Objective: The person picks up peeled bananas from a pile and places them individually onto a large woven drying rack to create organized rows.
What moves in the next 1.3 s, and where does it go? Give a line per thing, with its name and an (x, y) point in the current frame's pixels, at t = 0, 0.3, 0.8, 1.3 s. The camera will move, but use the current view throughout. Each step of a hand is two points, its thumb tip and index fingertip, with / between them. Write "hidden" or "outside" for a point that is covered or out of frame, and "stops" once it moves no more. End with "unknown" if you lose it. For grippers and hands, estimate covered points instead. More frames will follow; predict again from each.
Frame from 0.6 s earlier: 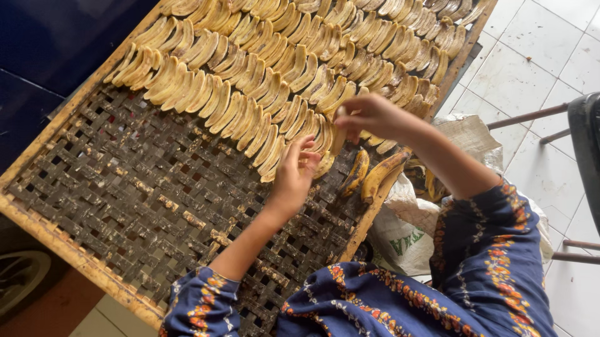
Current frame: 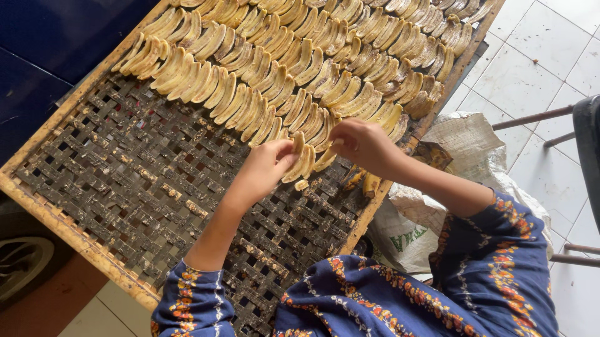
peeled banana slice: (298, 143) (317, 172) (318, 175) hidden
left hand: (298, 158)/(299, 148) (315, 180)/(306, 173) (314, 178)/(304, 174) (320, 177)/(318, 173)
right hand: (332, 149)/(332, 140) (351, 137)/(355, 130) (347, 152)/(347, 145) (349, 152)/(344, 148)

